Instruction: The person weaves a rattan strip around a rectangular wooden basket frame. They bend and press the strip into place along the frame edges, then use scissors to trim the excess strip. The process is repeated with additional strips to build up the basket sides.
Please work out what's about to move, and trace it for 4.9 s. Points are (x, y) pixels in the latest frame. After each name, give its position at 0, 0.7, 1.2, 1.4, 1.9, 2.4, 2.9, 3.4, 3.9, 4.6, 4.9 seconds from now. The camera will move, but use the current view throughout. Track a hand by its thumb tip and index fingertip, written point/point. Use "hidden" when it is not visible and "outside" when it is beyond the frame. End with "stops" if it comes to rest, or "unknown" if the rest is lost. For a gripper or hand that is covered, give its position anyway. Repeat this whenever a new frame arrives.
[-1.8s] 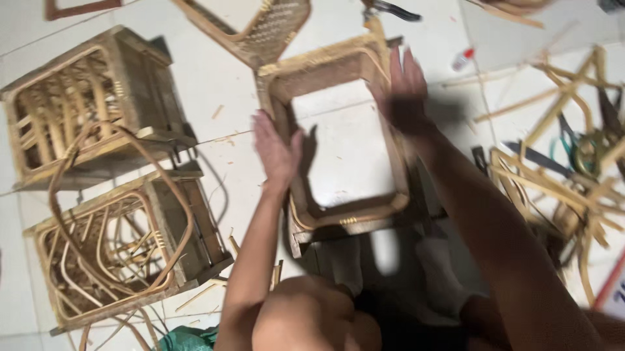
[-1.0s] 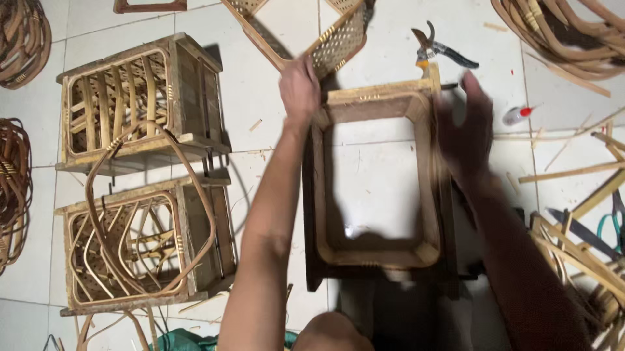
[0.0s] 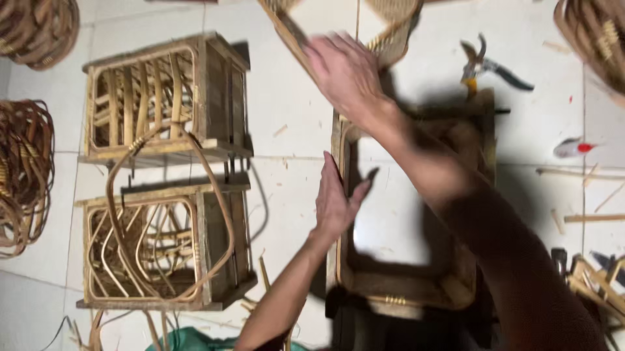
rectangular wooden mold frame: (410, 207) (410, 207) (386, 203) (395, 202) (408, 216) (407, 216) (406, 222) (413, 212) (421, 222) (413, 218) (413, 218)
teal-handled scissors: outside outside outside outside outside outside outside outside outside (619, 316) outside
left hand: (364, 188)/(323, 160) (365, 239)/(352, 214) (375, 312)/(357, 289) (373, 314)/(355, 290) (353, 304)/(342, 278) (341, 294)/(353, 285) (350, 302)/(355, 298) (350, 296)/(358, 287) (356, 310)/(375, 295) (337, 297)/(353, 293) (340, 273)/(361, 267)
right hand: (317, 63)/(322, 61) (510, 211)/(537, 163) (450, 193)/(469, 182) (449, 199)/(468, 186) (468, 247)/(510, 218) (505, 332)/(504, 317) outside outside outside (602, 318)/(617, 316) (624, 330)/outside

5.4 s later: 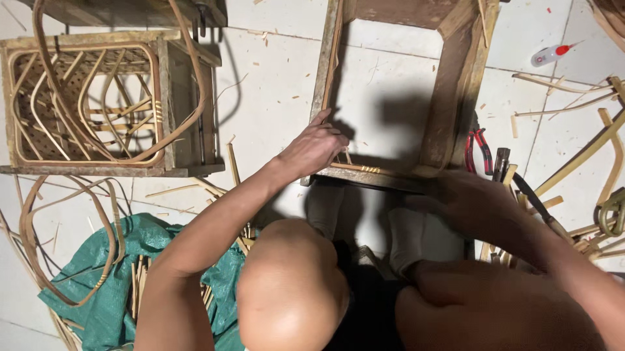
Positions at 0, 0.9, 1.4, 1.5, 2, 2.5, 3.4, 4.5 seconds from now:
teal-handled scissors: (508, 205) (371, 178) (340, 171) (344, 171) (390, 127) (384, 59) outside (554, 72)
left hand: (339, 146)/(343, 147) (341, 131)/(346, 132) (348, 141)/(346, 137) (351, 124)/(350, 122) (339, 78)/(337, 55) (353, 66)/(344, 67) (374, 137)/(382, 135) (439, 36)/(437, 44)
right hand: (424, 205)/(432, 192) (360, 174)/(388, 183) (324, 153)/(325, 181) (327, 155)/(330, 181) (379, 104)/(370, 135) (363, 55)/(380, 78) outside/(440, 16) (539, 69)/(529, 79)

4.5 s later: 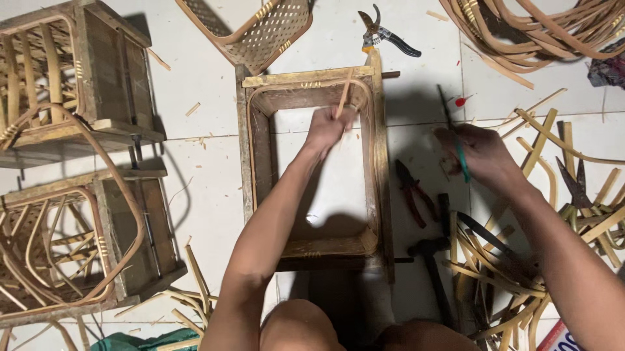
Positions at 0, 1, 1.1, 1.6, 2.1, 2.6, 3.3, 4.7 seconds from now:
rectangular wooden mold frame: (314, 168) (314, 168) (314, 168) (314, 168) (314, 168) (314, 168) (314, 168) (316, 188)
teal-handled scissors: (455, 141) (444, 205) (454, 200) (514, 238) (490, 221) (469, 201) (513, 204) (513, 204)
short thin rattan sliver: (344, 95) (192, 220) stops
left hand: (352, 114)/(353, 120) (219, 216)/(188, 195) (287, 192)/(284, 172) (389, 169)/(361, 134) (326, 74)/(332, 85) (406, 166)/(364, 133) (210, 99)/(229, 113) (289, 278)/(274, 258)
right hand: (441, 141)/(438, 145) (426, 200)/(426, 222) (435, 203)/(435, 225) (507, 223)/(490, 240) (477, 216)/(466, 228) (464, 213)/(470, 209) (410, 123)/(399, 125) (461, 273)/(466, 264)

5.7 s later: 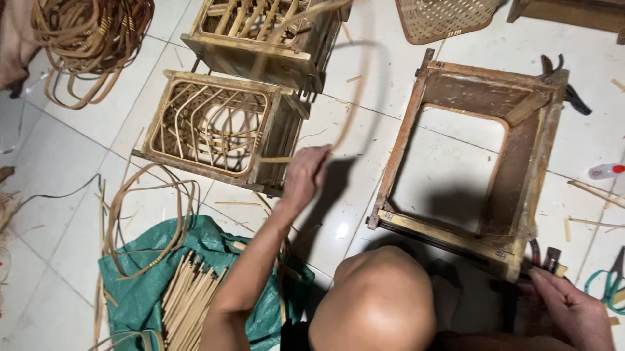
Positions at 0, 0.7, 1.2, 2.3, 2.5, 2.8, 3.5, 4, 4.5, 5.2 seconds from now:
bent rattan hoop: (312, 83) (496, 131) (523, 148) (472, 154) (499, 142) (490, 146) (470, 149) (467, 153) (468, 154) (481, 168)
left hand: (320, 156)/(326, 145) (374, 147)/(390, 143) (428, 183)/(431, 162) (422, 136)/(417, 119) (433, 219)/(438, 197) (413, 233)/(415, 213) (398, 223)/(402, 213) (390, 216)/(403, 216) (395, 223)/(394, 220) (392, 231)/(401, 224)
right hand: (537, 282)/(538, 269) (545, 252)/(531, 228) (568, 232)/(552, 214) (557, 188)/(571, 178) (590, 190)/(609, 172) (566, 186)/(585, 171) (540, 154)/(557, 158) (529, 180)/(543, 169) (529, 190)/(540, 183) (421, 153)/(412, 139)

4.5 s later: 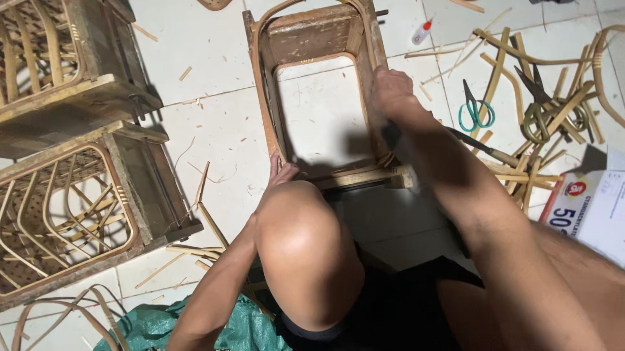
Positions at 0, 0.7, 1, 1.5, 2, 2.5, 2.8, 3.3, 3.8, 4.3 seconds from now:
bent rattan hoop: (325, 90) (337, 86) (332, 78) (331, 88) (337, 91) (338, 86) (335, 91) (336, 97) (334, 99) (336, 105)
left hand: (305, 186)/(303, 183) (308, 194)/(311, 183) (310, 192)/(310, 181) (313, 197)/(308, 178) (285, 48)/(244, 35) (278, 48)/(265, 55) (279, 44)/(261, 47) (275, 45)/(258, 41) (328, 34)/(335, 27) (338, 32)/(347, 12)
right hand: (380, 90)/(383, 79) (281, 114)/(264, 107) (291, 112)/(264, 101) (307, 17)/(315, 8) (308, 24)/(322, 22) (311, 26)/(322, 23) (315, 28)/(321, 25) (345, 18)/(354, 20) (372, 25)/(371, 14) (383, 56)/(390, 36)

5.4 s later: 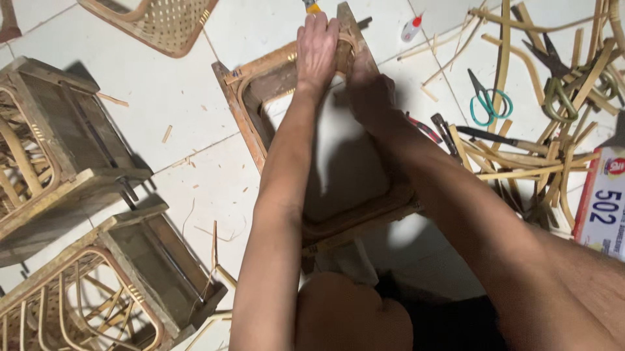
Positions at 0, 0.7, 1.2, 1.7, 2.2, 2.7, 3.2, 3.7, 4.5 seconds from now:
rectangular wooden mold frame: (317, 141) (317, 141) (317, 141) (317, 141) (317, 141) (317, 141) (317, 141) (330, 121) (332, 124)
bent rattan hoop: (320, 135) (319, 132) (319, 130) (318, 124) (315, 129) (331, 124) (328, 119) stops
left hand: (328, 36)/(333, 22) (317, 258)/(317, 214) (311, 255)/(308, 222) (316, 250)/(310, 218) (322, 255)/(308, 236) (383, 63)/(382, 87) (384, 54)/(378, 70) (380, 40)/(363, 41) (251, 83)/(242, 86)
right hand: (355, 79)/(366, 50) (342, 86)/(360, 46) (344, 87)/(357, 55) (342, 84)/(366, 44) (334, 90)/(372, 42) (396, 117)/(394, 101) (371, 122)/(388, 80) (362, 94)/(389, 53) (367, 86)/(390, 55)

